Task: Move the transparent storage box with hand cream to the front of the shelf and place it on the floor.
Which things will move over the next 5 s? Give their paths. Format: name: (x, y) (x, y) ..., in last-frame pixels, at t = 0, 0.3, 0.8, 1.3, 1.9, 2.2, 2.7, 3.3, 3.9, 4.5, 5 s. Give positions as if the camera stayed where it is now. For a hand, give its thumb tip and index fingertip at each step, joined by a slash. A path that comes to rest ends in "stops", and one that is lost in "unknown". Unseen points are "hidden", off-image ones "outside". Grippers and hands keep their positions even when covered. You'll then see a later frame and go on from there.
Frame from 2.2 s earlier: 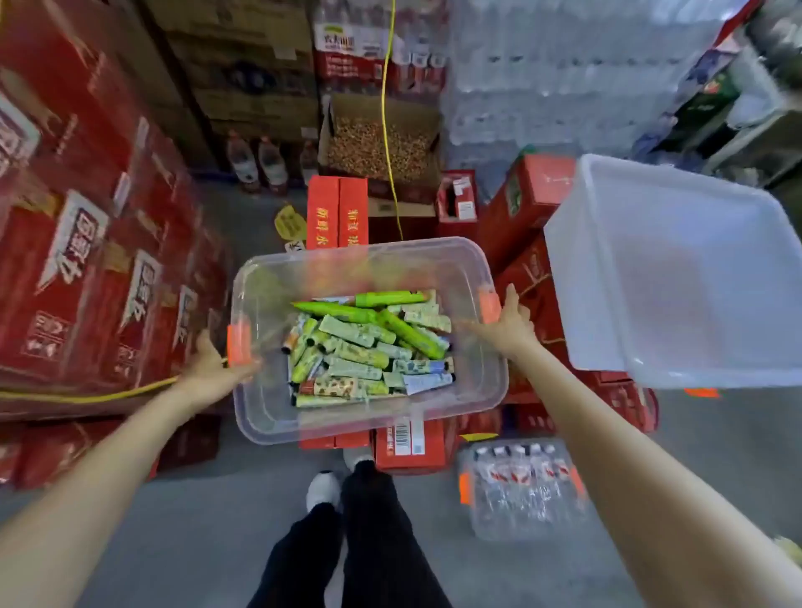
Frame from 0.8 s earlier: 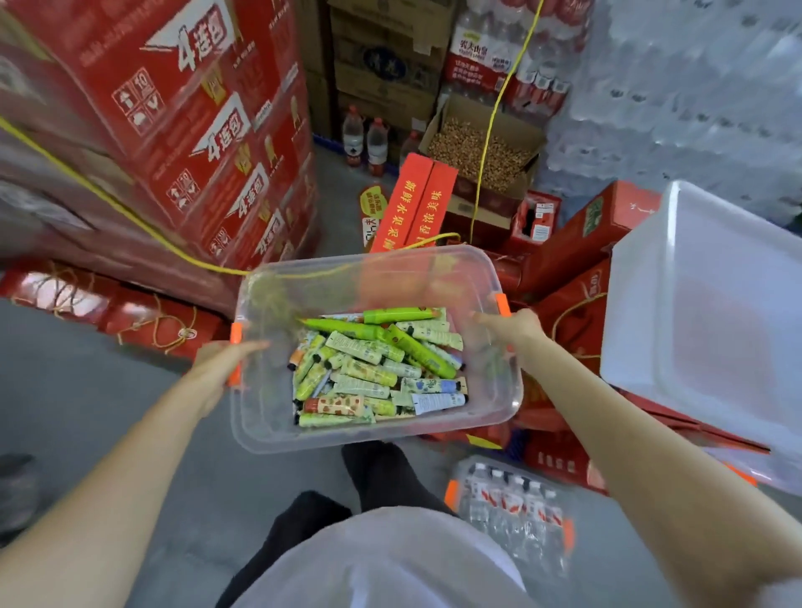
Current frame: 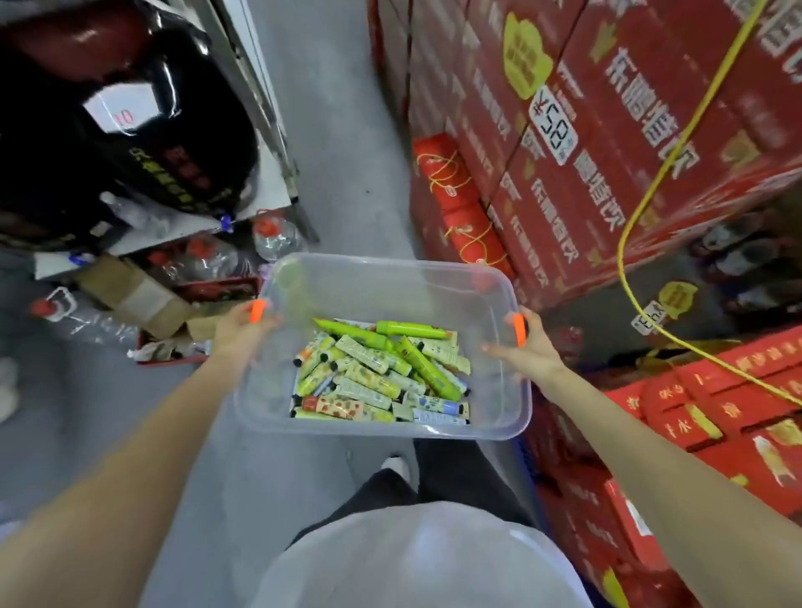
transparent storage box with orange latches: (386, 347) (365, 240) (356, 81) outside outside outside outside outside outside outside outside
large bright green hand cream tube: (427, 369) (407, 240) (386, 78) outside outside outside outside outside outside outside outside
light blue hand cream tube: (439, 417) (428, 280) (406, 106) outside outside outside outside outside outside outside outside
blue floral hand cream tube: (435, 405) (420, 268) (399, 97) outside outside outside outside outside outside outside outside
yellow-green pineapple hand cream tube: (372, 381) (363, 272) (353, 117) outside outside outside outside outside outside outside outside
left hand: (282, 313)/(272, 303) (263, 236)/(253, 227) (277, 87)/(262, 75) outside outside outside outside outside outside outside outside
right hand: (481, 346)/(517, 308) (445, 212)/(464, 174) (415, 51)/(435, 25) outside outside outside outside outside outside outside outside

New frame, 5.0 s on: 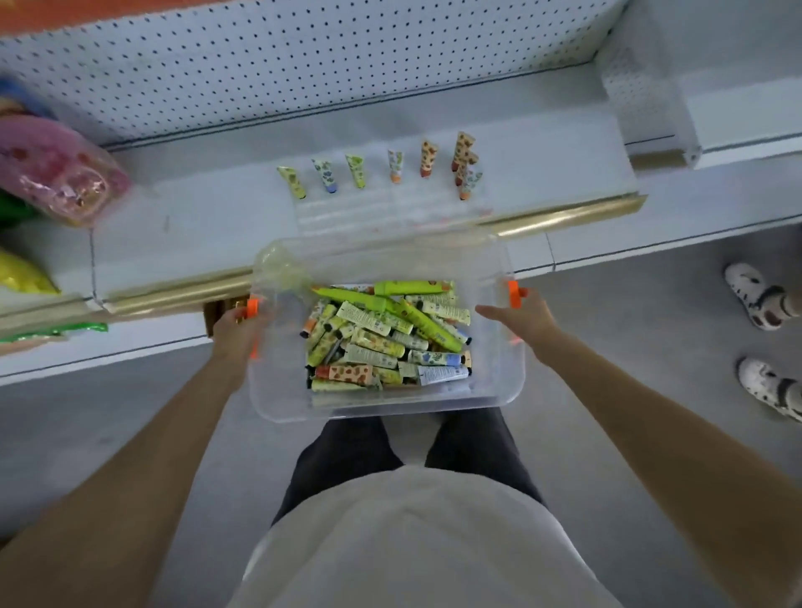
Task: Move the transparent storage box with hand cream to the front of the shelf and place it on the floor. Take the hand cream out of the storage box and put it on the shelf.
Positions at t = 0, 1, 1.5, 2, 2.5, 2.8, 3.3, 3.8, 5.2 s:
transparent storage box with orange latches: (386, 326) (395, 330) (430, 337) (411, 338) (414, 338) (414, 337) (416, 336) (413, 339) (415, 332)
large bright green hand cream tube: (431, 326) (440, 330) (470, 340) (440, 337) (434, 334) (431, 333) (433, 339) (433, 345) (424, 329)
light blue hand cream tube: (442, 374) (457, 375) (488, 379) (453, 370) (448, 360) (442, 356) (443, 359) (442, 365) (434, 351)
blue floral hand cream tube: (437, 359) (447, 358) (479, 365) (448, 360) (443, 353) (439, 349) (440, 351) (438, 356) (433, 345)
yellow-green pineapple hand cream tube: (378, 343) (388, 350) (422, 357) (406, 353) (407, 350) (406, 345) (408, 347) (408, 352) (407, 342)
left hand: (275, 309)/(269, 309) (287, 325)/(275, 328) (334, 341)/(332, 337) (347, 341)/(327, 333) (360, 342)/(342, 336) (367, 339)/(350, 335) (369, 337)/(361, 338) (366, 337)/(363, 341) (374, 330)/(352, 316)
right hand: (475, 306)/(509, 294) (482, 296)/(506, 280) (511, 307)/(536, 295) (476, 323)/(496, 312) (461, 318)/(480, 309) (456, 321)/(473, 315) (456, 320)/(466, 316) (453, 324)/(464, 319) (417, 324)/(419, 319)

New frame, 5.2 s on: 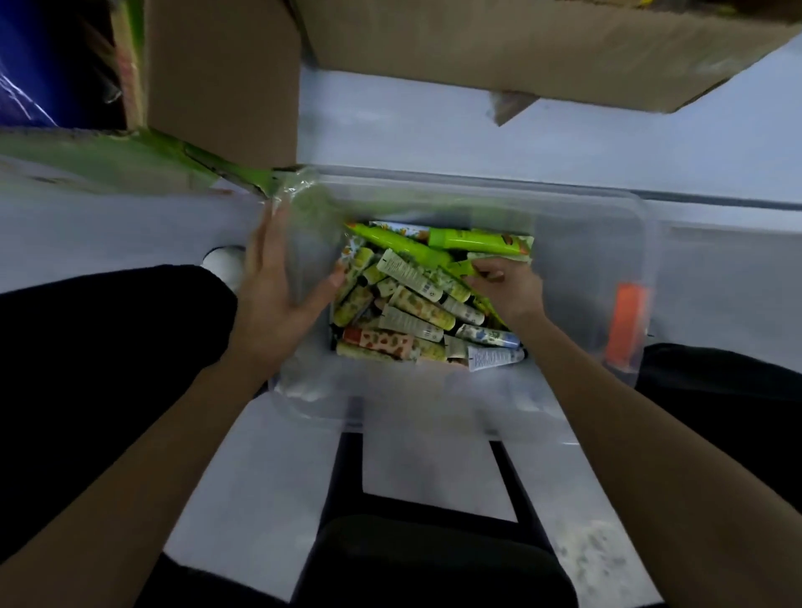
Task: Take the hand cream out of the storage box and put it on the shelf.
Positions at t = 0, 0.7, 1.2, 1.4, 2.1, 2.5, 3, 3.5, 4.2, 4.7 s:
large bright green hand cream tube: (480, 293) (414, 300) (330, 296) (338, 315) (381, 337) (387, 339) (404, 343) (394, 345) (408, 357) (400, 324)
light blue hand cream tube: (495, 357) (495, 357) (495, 357) (495, 357) (495, 357) (495, 357) (491, 367) (487, 352) (455, 390) (405, 416)
blue floral hand cream tube: (487, 336) (487, 336) (487, 336) (487, 336) (484, 336) (483, 336) (481, 337) (477, 342) (482, 329) (452, 346)
left hand: (343, 269)/(283, 201) (395, 331)/(358, 252) (353, 289)/(358, 290) (363, 307)/(369, 304) (396, 310)/(414, 327) (401, 313)/(417, 329) (398, 302)/(434, 336) (382, 300)/(425, 335) (405, 316)/(451, 344) (350, 275)/(439, 275)
right hand: (467, 275)/(474, 263) (423, 250)/(429, 242) (442, 257)/(436, 250) (458, 310)/(461, 306) (467, 333)/(478, 334) (465, 348)/(472, 322) (463, 355)/(469, 330) (474, 372)/(472, 351) (469, 357)/(437, 358) (421, 349)/(397, 356)

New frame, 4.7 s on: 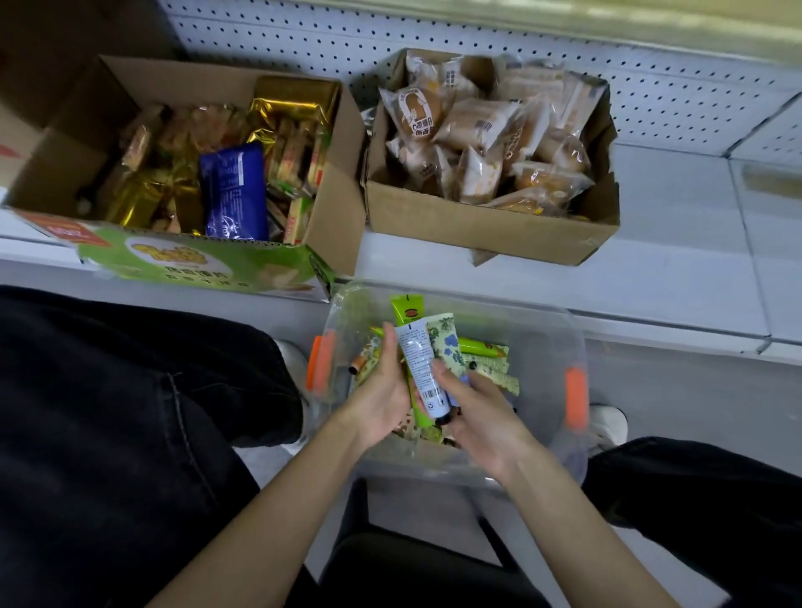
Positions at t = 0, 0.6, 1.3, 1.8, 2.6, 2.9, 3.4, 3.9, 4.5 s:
large bright green hand cream tube: (415, 364) (406, 365) (377, 384) (381, 376) (376, 373) (376, 369) (391, 394) (368, 365) (376, 399)
light blue hand cream tube: (424, 369) (394, 389) (378, 408) (386, 408) (385, 409) (381, 412) (384, 415) (370, 421) (370, 427)
blue floral hand cream tube: (447, 353) (423, 369) (396, 405) (401, 403) (399, 403) (397, 402) (417, 417) (411, 418) hidden
pale green hand cream tube: hidden hidden (463, 430) (462, 433) (459, 445) (466, 436) (412, 389) (391, 407) (397, 409)
peach fruit-print hand cream tube with red end: hidden hidden hidden hidden (472, 425) (486, 422) (450, 388) (447, 401) (411, 402)
left hand: (390, 322)/(439, 340) (436, 361)/(434, 358) (403, 387)/(406, 390) (404, 388)/(407, 397) (402, 386)/(406, 392) (401, 386)/(408, 391) (390, 363)/(411, 372) (396, 377)/(406, 379) (375, 368)/(407, 376)
right hand: (430, 364)/(415, 370) (399, 403)/(444, 412) (450, 428)/(470, 408) (455, 443)/(478, 418) (460, 448)/(464, 437) (458, 430)/(477, 439) (416, 384)/(413, 391) (437, 371)/(421, 386) (391, 400)/(397, 372)

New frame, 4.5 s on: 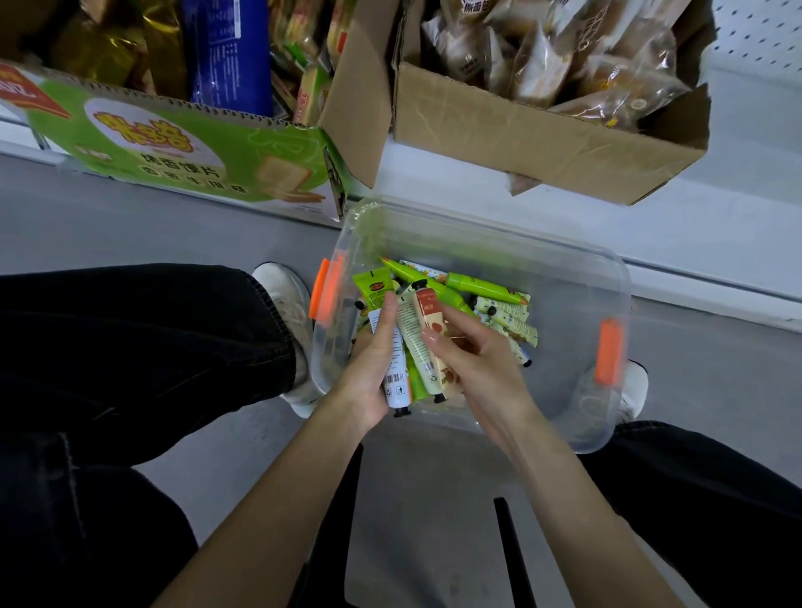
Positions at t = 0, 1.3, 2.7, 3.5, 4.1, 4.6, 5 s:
large bright green hand cream tube: (395, 332) (369, 288) (372, 284) (424, 214) (469, 18) hidden hidden
light blue hand cream tube: (392, 361) (358, 366) (354, 359) (433, 333) (496, 254) hidden hidden
pale green hand cream tube: (420, 345) (394, 336) (391, 331) hidden hidden hidden hidden
peach fruit-print hand cream tube with red end: (437, 338) (373, 345) (371, 341) (451, 301) (522, 192) hidden hidden
yellow-green pineapple hand cream tube: (438, 337) (438, 337) (436, 349) (527, 268) (644, 101) hidden hidden
pale green floral hand cream tube with blue end: (430, 352) (430, 352) (421, 362) (485, 261) (563, 104) hidden hidden
left hand: (398, 295)/(430, 310) (392, 312)/(398, 310) (388, 310)/(399, 308) (470, 252)/(482, 248) (606, 62)/(583, 95) unknown
right hand: (416, 333)/(421, 303) (483, 336)/(461, 349) (431, 368)/(437, 364) (508, 277)/(483, 272) (654, 68)/(573, 108) unknown

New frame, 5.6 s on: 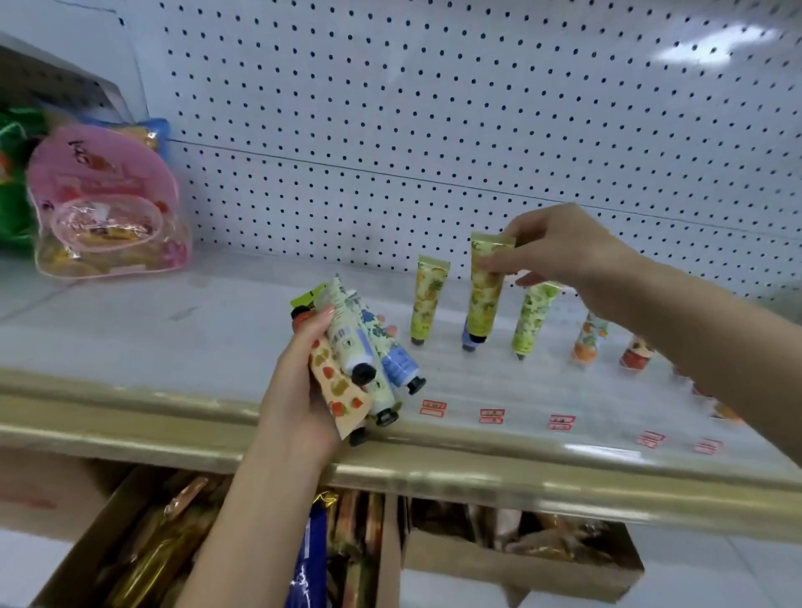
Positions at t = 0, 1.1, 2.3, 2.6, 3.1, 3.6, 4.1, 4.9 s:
large bright green hand cream tube: (309, 301) (304, 306) (307, 307) (307, 305) (307, 297) (356, 300) (370, 316) (389, 292)
blue floral hand cream tube: (390, 351) (383, 351) (385, 349) (384, 349) (395, 348) (469, 382) (460, 367) (477, 379)
pale green hand cream tube: (378, 394) (374, 394) (375, 393) (374, 394) (391, 402) (451, 404) (435, 373) (452, 376)
peach fruit-print hand cream tube with red end: (332, 379) (327, 380) (329, 377) (330, 378) (344, 375) (404, 375) (406, 386) (423, 392)
yellow-green pineapple hand cream tube: (485, 286) (462, 295) (452, 305) (451, 306) (467, 302) stops
pale green floral hand cream tube with blue end: (347, 332) (343, 335) (346, 335) (346, 336) (360, 335) (428, 333) (509, 305) (532, 330)
left hand: (343, 313)/(365, 302) (334, 314)/(357, 308) (340, 312)/(360, 307) (340, 314)/(361, 307) (358, 311)/(377, 303) (421, 299)/(443, 306) (430, 325)/(435, 328) (462, 344)/(460, 332)
right hand: (475, 263)/(490, 264) (461, 272)/(475, 267) (455, 285)/(462, 282) (457, 291)/(467, 286) (389, 308)/(396, 309) (420, 342)/(439, 355) (490, 352)/(472, 330) (490, 342)/(499, 331)

